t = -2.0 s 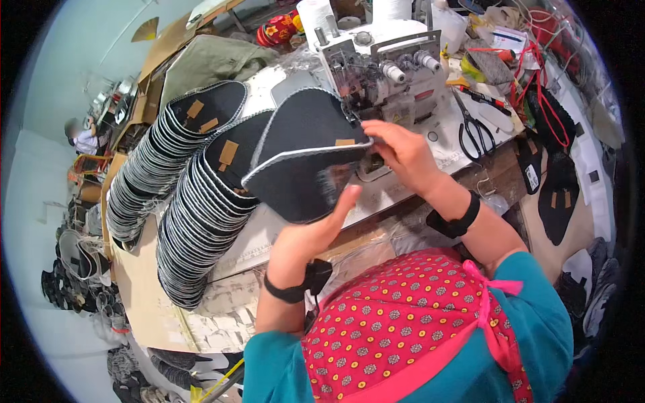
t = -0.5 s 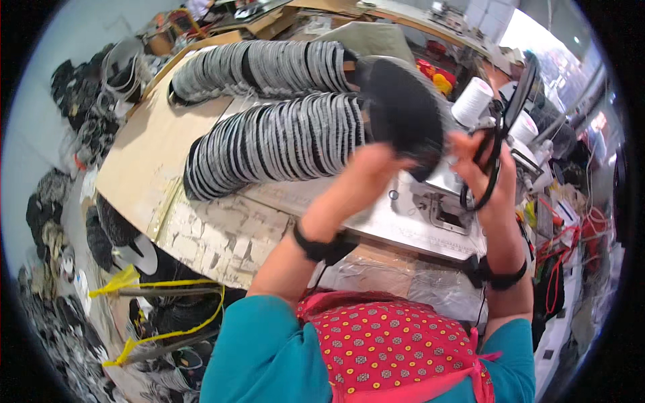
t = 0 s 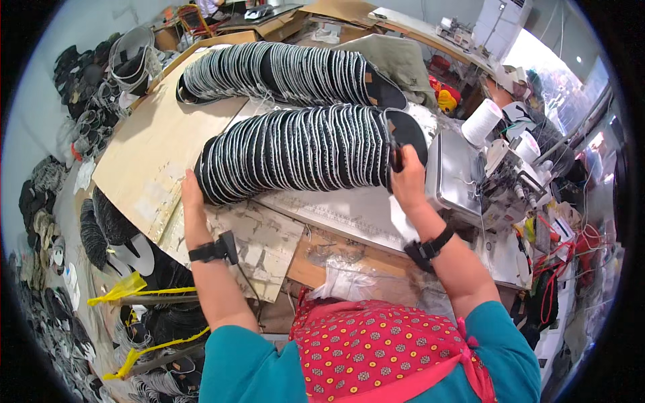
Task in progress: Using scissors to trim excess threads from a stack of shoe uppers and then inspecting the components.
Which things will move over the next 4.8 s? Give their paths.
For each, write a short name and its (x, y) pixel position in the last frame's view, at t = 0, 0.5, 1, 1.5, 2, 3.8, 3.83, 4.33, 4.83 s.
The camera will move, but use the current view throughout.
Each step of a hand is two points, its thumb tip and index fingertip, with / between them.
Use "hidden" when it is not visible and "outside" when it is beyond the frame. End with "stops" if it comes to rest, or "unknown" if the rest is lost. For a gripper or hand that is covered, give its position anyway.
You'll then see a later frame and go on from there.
black-handled scissors: (395, 153) (354, 132) (398, 317) (424, 348) (473, 333) (471, 310) (470, 310) (477, 312) (464, 320)
stack of black white-edged shoe uppers: (302, 151) (304, 145) (363, 224) (375, 243) (385, 248) (392, 249) stops
left hand: (183, 171)/(190, 174) (204, 145)/(220, 144) (251, 211)/(256, 204) (391, 314)/(411, 299) (398, 312)/(406, 310) (402, 297)/(411, 294) stops
right hand: (391, 157)/(397, 156) (340, 121)/(330, 128) (373, 294)/(392, 259) (403, 350)/(405, 327) (472, 339)/(489, 331) (460, 318)/(479, 312) (458, 318)/(476, 311) (470, 321)/(486, 320) (455, 330)/(472, 322)

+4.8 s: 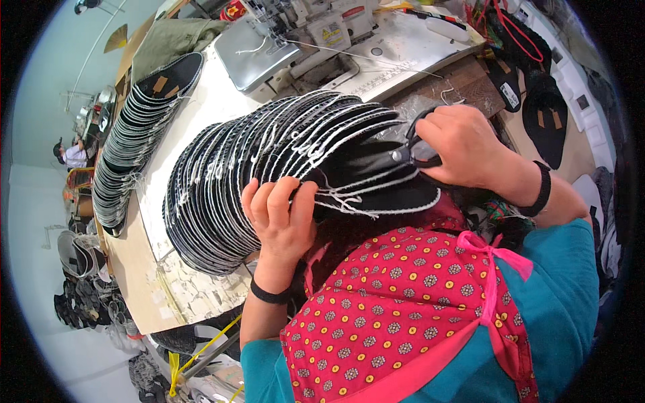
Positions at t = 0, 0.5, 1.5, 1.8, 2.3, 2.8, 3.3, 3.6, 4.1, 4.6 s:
black-handled scissors: (398, 155) (352, 158) (391, 145) (383, 139) (367, 152) (382, 131) (381, 124) (369, 139) (371, 125) (381, 138)
left hand: (300, 199)/(310, 184) (310, 197)/(315, 191) (308, 197)/(313, 188) (310, 196)/(318, 188) (313, 200)/(327, 193) (306, 195)/(321, 179) (305, 197)/(314, 182) stops
right hand: (423, 163)/(431, 138) (372, 165)/(386, 142) (414, 150)/(423, 127) (405, 147)/(412, 122) (390, 161)/(403, 137) (403, 137)/(411, 112) (406, 135)/(410, 109) (394, 145)/(402, 122) (388, 129)/(394, 106) (404, 138)/(410, 114)

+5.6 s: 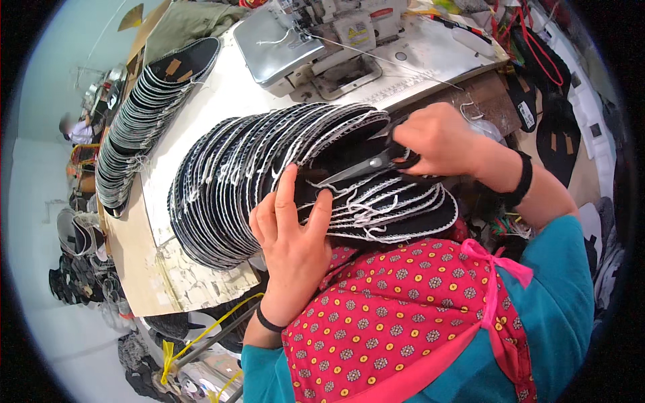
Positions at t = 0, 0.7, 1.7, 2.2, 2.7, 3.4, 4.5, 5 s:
black-handled scissors: (374, 163) (416, 148) (384, 128) (384, 131) (397, 141) (395, 137) (376, 135) (391, 145)
stack of black white-edged shoe uppers: (282, 165) (289, 163) (283, 172) (280, 175) (280, 174) (278, 174) (273, 178) (271, 180)
left hand: (311, 221)/(324, 196) (306, 227)/(309, 175) (319, 222)/(329, 192) (313, 229)/(297, 176) (318, 230)/(312, 197) (306, 213)/(299, 175) (315, 231)/(313, 202) (375, 248)/(313, 175)
right hand: (401, 161)/(413, 139) (437, 150)/(445, 130) (404, 136)/(413, 110) (408, 130)/(417, 110) (415, 130)/(420, 108) (415, 137)/(420, 117) (400, 127)/(403, 106) (410, 144)/(416, 123)

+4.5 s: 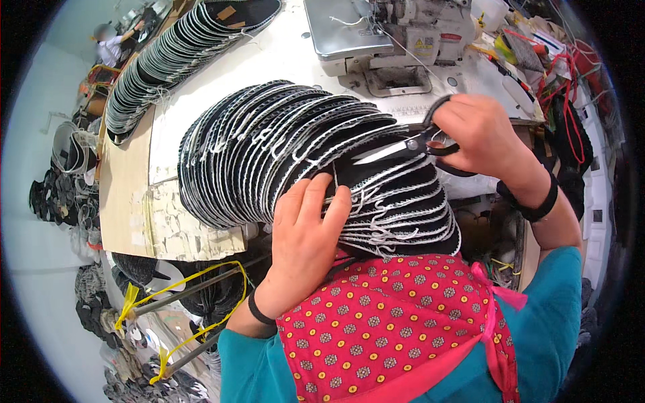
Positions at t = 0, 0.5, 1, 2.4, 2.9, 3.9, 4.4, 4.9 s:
black-handled scissors: (413, 145) (420, 159) (424, 150) (400, 144) (411, 156) (428, 136) (409, 144) (393, 156)
left hand: (328, 216)/(337, 187) (385, 249)/(350, 161) (342, 189)/(329, 180) (332, 207)/(327, 190) (331, 205)/(324, 186) (345, 195)/(330, 183) (335, 202)/(320, 185) (338, 191)/(315, 167)
right hand: (437, 146)/(448, 128) (438, 164)/(450, 148) (443, 153)/(454, 136) (424, 149)/(430, 126) (429, 156)/(442, 137) (447, 140)/(453, 121) (427, 145)/(437, 127) (416, 160)/(424, 139)

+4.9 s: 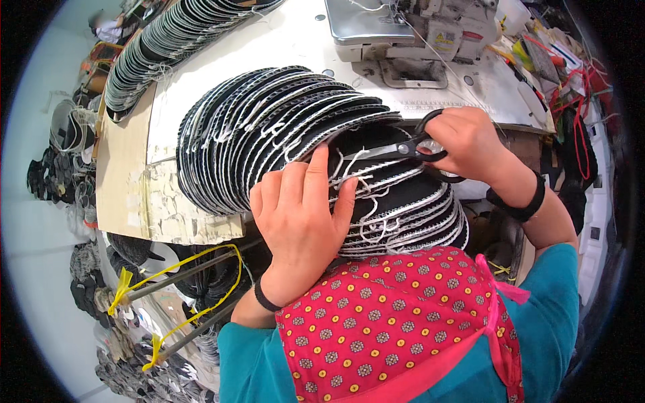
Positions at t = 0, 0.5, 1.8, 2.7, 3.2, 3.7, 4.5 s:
black-handled scissors: (404, 149) (387, 133) (387, 145) (391, 122) (392, 131) (374, 130) (373, 116)
stack of black white-edged shoe uppers: (307, 139) (310, 137) (302, 138) (302, 142) (292, 142) (283, 140) (283, 141)
left hand: (346, 182)/(324, 154) (352, 185)/(344, 168) (328, 183)/(303, 159) (331, 183)/(308, 164) (324, 178)/(296, 156) (326, 177)/(297, 150) (314, 172)/(286, 156)
right hand: (427, 155)/(438, 135) (415, 144)/(421, 120) (415, 150)/(426, 129) (415, 126)/(424, 104) (411, 130)/(424, 110) (398, 129)/(404, 108) (396, 119)/(406, 98)

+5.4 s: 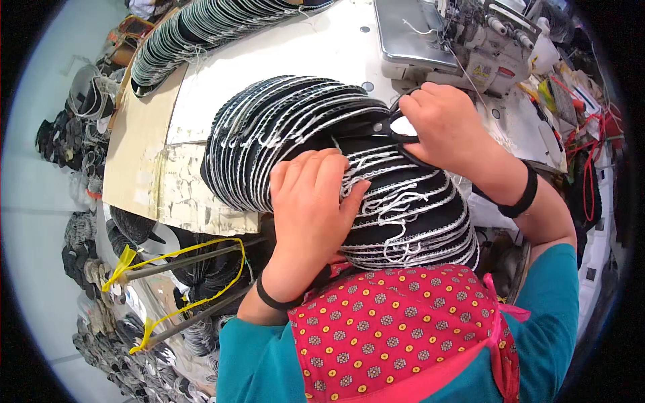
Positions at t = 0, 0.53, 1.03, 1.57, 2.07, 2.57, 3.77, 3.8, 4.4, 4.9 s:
black-handled scissors: (380, 128) (410, 138) (377, 138) (367, 120) (371, 114) (372, 124) (354, 107) (351, 107) (357, 115) (352, 115)
stack of black white-edged shoe uppers: (333, 143) (328, 144) (328, 145) (321, 142) (315, 144) (308, 147) (308, 148) (309, 148) (301, 154) (295, 156)
left hand: (352, 183)/(339, 158) (345, 176)/(325, 157) (344, 179)/(315, 141) (343, 178)/(327, 152) (331, 179)/(306, 160) (321, 174)/(293, 142) (315, 182)/(290, 169) (316, 183)/(290, 168) (305, 175)/(282, 160) (298, 177)/(266, 157)
right hand: (407, 140)/(412, 116) (428, 141)/(446, 125) (404, 144)/(416, 126) (397, 127)/(402, 104) (399, 115)/(408, 94) (398, 123)/(407, 106) (386, 102)/(392, 81) (381, 102)/(385, 80) (384, 110)/(386, 87) (381, 112)/(384, 90)

